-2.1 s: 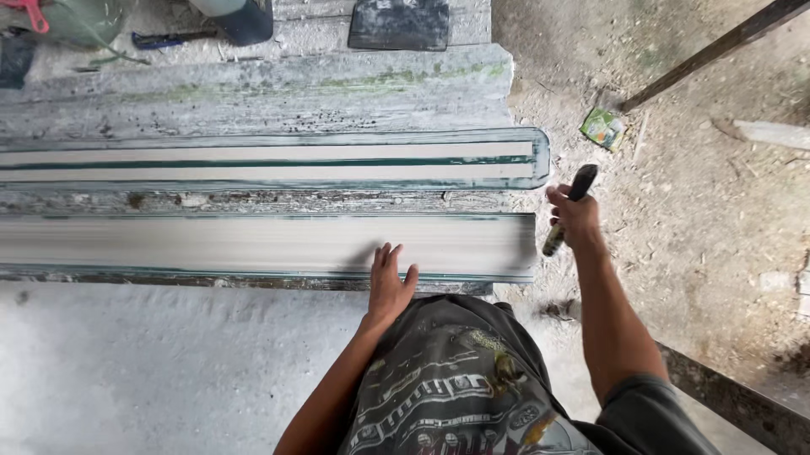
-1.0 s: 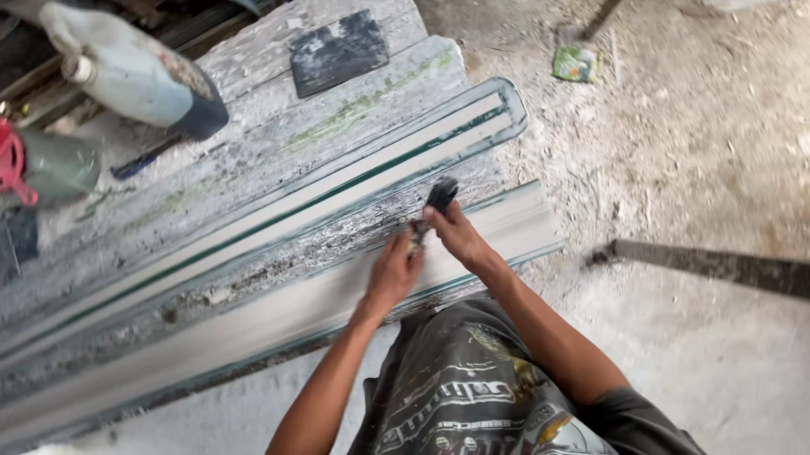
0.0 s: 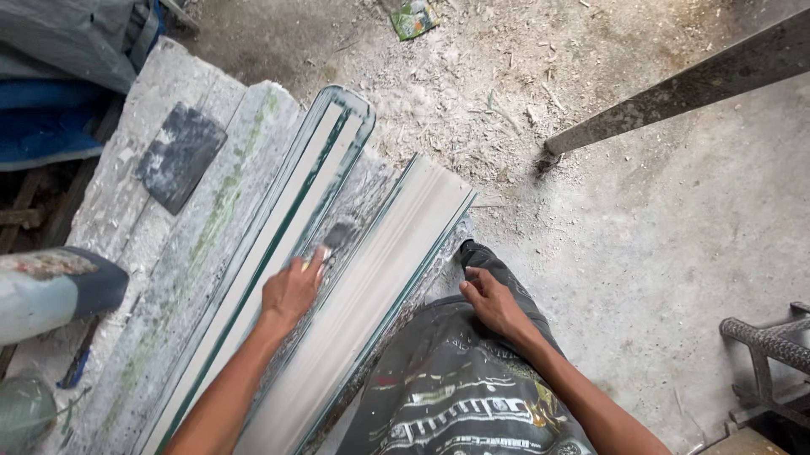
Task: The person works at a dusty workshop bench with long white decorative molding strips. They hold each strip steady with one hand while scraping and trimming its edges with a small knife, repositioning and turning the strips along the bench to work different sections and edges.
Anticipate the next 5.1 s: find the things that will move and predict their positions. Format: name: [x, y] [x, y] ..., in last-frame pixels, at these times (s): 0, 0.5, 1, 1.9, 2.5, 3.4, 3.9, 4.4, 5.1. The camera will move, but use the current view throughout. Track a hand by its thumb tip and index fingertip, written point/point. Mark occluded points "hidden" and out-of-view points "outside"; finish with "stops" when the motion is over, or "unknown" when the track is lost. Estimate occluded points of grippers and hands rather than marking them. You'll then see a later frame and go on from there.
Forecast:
small scraper knife: [330, 244] [339, 246] [347, 239] [438, 183] [368, 228] [395, 160] [304, 272] [354, 193] [283, 290]
left hand: [327, 268]/[326, 240] [329, 274]/[331, 248] [334, 269]/[342, 241] [431, 223]/[416, 196] [371, 275]/[332, 275] [351, 292]/[325, 325] [340, 305]/[314, 350] [309, 323]/[309, 378] [285, 353]/[283, 406]
right hand: [460, 282]/[467, 269] [481, 269]/[485, 258] [476, 263]/[481, 255] [431, 191]/[430, 211] [398, 219]/[382, 210] [415, 137]/[390, 160] [315, 263]/[301, 266] [357, 190]/[355, 184] [278, 300]/[282, 287]

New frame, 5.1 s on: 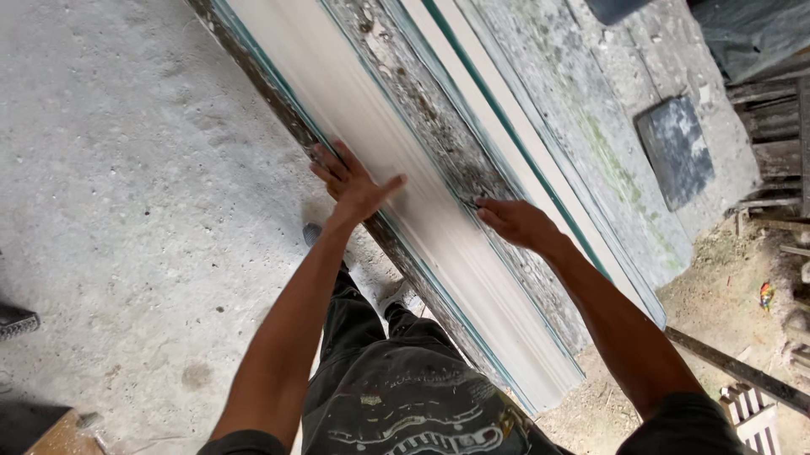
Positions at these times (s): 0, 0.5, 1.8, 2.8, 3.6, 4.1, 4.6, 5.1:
small scraper knife: [476, 205] [383, 75] outside [342, 19] outside outside outside outside
left hand: [407, 178]/[332, 137] [416, 194]/[348, 153] outside outside outside outside outside outside
right hand: [474, 205]/[471, 194] [387, 79]/[390, 76] [325, 4]/[332, 10] [340, 19]/[357, 25] outside outside outside outside

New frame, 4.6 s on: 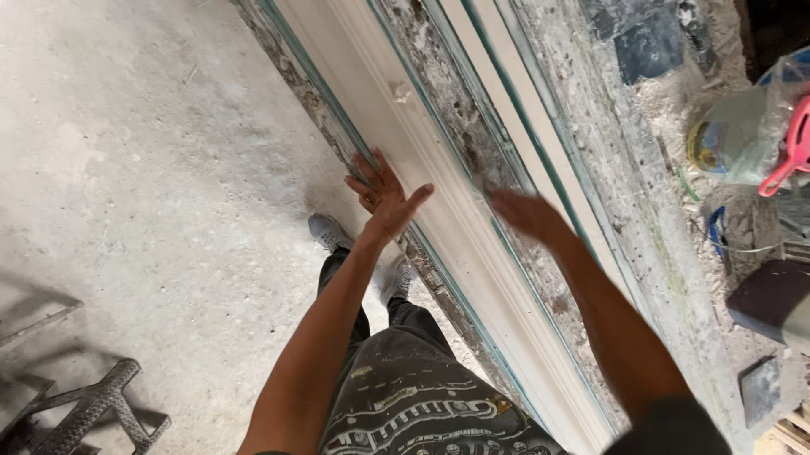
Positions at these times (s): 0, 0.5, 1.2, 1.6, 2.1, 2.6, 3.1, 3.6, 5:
small scraper knife: [489, 192] [483, 169] [404, 71] [467, 199] [428, 139] outside [404, 51] outside outside
small white plaster lump: [401, 91] [401, 91] [376, 75] [372, 14] outside outside outside outside outside
left hand: [438, 183]/[375, 142] [447, 192]/[386, 156] [376, 92]/[376, 79] [375, 21]/[371, 2] outside outside outside outside outside
right hand: [494, 206]/[491, 195] [479, 179]/[476, 167] [409, 86]/[413, 83] [463, 197]/[465, 191] [426, 138]/[430, 134] outside [386, 38]/[396, 42] outside outside

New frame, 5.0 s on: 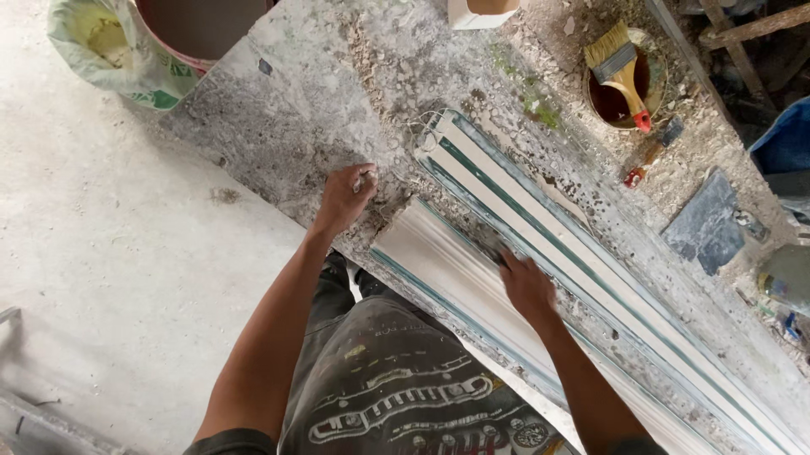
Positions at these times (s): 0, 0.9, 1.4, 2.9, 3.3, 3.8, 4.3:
small scraper knife: [499, 254] [413, 177] [450, 200] [382, 162] [278, 149] [272, 139] [278, 125]
small white plaster lump: [362, 181] [365, 178] [370, 176] [341, 174] [208, 135] [199, 117] [216, 114]
left hand: [377, 175]/[375, 160] [377, 178]/[378, 160] [376, 177]/[378, 160] [359, 167]/[350, 151] [213, 110]/[202, 96] [184, 78]/[207, 81] [210, 75]/[242, 91]
right hand: [490, 257]/[494, 236] [432, 203]/[432, 187] [465, 225]/[460, 209] [394, 182]/[393, 166] [298, 165]/[295, 146] [275, 144]/[279, 143] [296, 148]/[290, 117]

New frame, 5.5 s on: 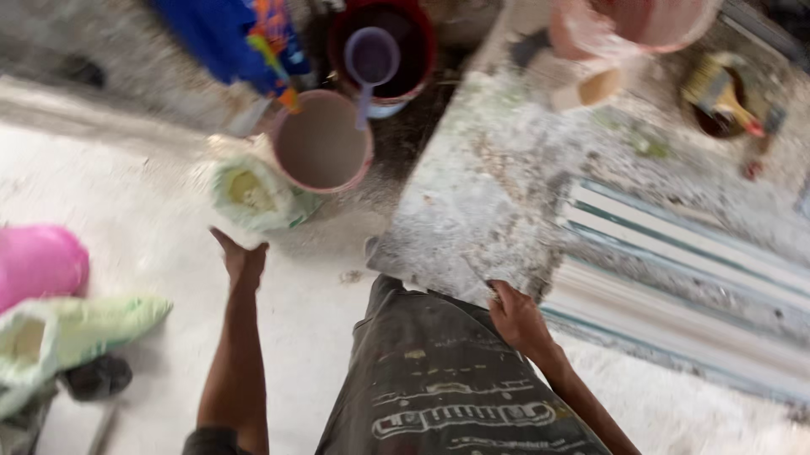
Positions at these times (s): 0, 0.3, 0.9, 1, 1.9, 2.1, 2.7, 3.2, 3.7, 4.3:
small scraper knife: [491, 288] [490, 301] [539, 424] [527, 424] [542, 367] [538, 362] [510, 345] [494, 353] [470, 322] [512, 331]
left hand: [265, 231]/[212, 222] [344, 247]/[302, 222] [401, 234]/[390, 235] [419, 247]/[404, 251] [436, 277]/[427, 270] [457, 289]/[452, 276] [432, 282]/[436, 272] [442, 285]/[440, 277] [440, 278]/[438, 266] [527, 311]/[556, 285]
right hand: [488, 295]/[489, 278] [496, 321]/[500, 305] [527, 422]/[555, 421] [522, 415]/[539, 419] [541, 374]/[538, 359] [538, 378]/[537, 361] [503, 357]/[503, 362] [515, 360]/[515, 350] [512, 327]/[509, 319] [541, 339]/[530, 331]

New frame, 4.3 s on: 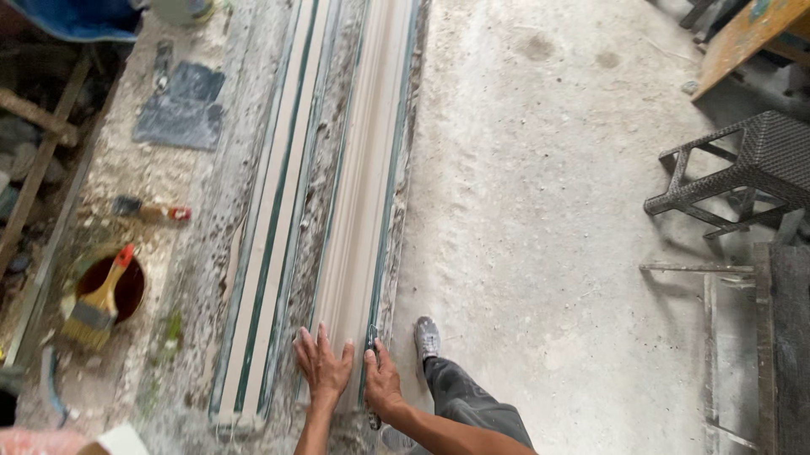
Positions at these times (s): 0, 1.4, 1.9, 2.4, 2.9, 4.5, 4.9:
small scraper knife: [372, 360] [390, 243] [384, 319] [381, 328] [390, 270] hidden [388, 415]
left hand: [353, 340]/[319, 318] [364, 364]/[326, 334] [366, 370]/[323, 339] [365, 359]/[324, 328] [362, 352]/[334, 325] [359, 355]/[334, 324] [361, 350]/[339, 320]
right hand: [372, 329]/[375, 327] [390, 223]/[391, 228] [383, 284]/[382, 283] [382, 287]/[378, 286] [396, 249]/[379, 270] unknown

